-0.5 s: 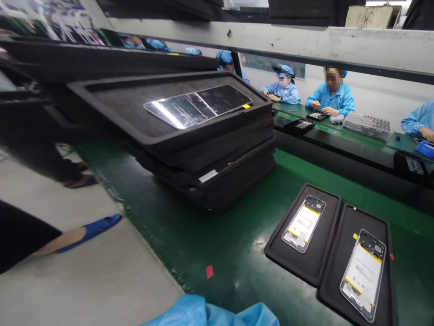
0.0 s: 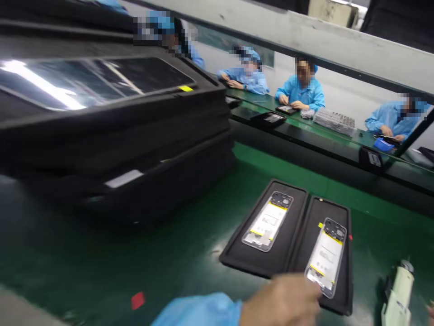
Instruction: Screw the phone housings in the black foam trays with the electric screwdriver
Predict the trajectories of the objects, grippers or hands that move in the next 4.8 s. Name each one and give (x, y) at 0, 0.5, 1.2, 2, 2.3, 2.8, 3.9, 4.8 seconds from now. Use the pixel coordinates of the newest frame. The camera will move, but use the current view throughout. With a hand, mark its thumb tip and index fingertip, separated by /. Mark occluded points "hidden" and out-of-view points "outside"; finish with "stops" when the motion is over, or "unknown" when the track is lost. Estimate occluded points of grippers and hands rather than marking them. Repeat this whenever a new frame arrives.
black foam tray: (267, 228) (267, 228) (267, 228) (267, 228) (267, 228) (263, 227) (322, 249) (305, 256)
phone with yellow tab: (269, 221) (277, 215) (272, 223) (270, 222) (270, 222) (265, 218) (322, 243) (305, 257)
phone with yellow tab: (326, 256) (326, 256) (328, 252) (336, 249) (344, 253) (330, 246) hidden hidden
left hand: (303, 288)/(317, 278) (287, 227)/(285, 209) (270, 207)/(267, 191) (257, 212)/(258, 206) (259, 211)/(259, 206) (254, 200)/(256, 198) (306, 246)/(296, 223) (280, 260)/(283, 232)

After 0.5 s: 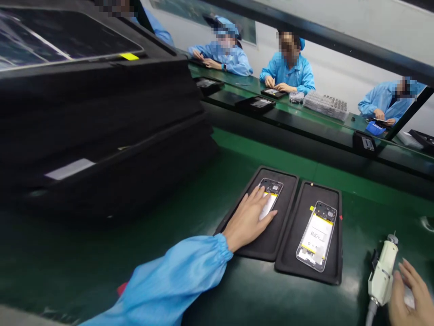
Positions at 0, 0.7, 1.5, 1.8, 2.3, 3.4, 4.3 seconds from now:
black foam tray: (261, 216) (261, 216) (261, 216) (261, 216) (249, 215) (311, 231) (291, 239)
phone with yellow tab: (263, 203) (256, 210) (256, 210) (256, 210) (250, 207) (311, 225) (291, 240)
phone with yellow tab: (317, 235) (316, 233) (324, 230) (331, 233) (319, 228) hidden hidden
left hand: (275, 213)/(272, 196) (253, 195)/(250, 179) (241, 201)/(243, 195) (243, 199)/(244, 195) (236, 189)/(239, 187) (294, 230)/(284, 209) (262, 246)/(268, 218)
right hand: (397, 273)/(395, 263) (307, 229)/(315, 217) (318, 237)/(315, 232) (343, 224)/(347, 217) (335, 229)/(341, 220) (339, 225)/(339, 219) (327, 225)/(324, 218)

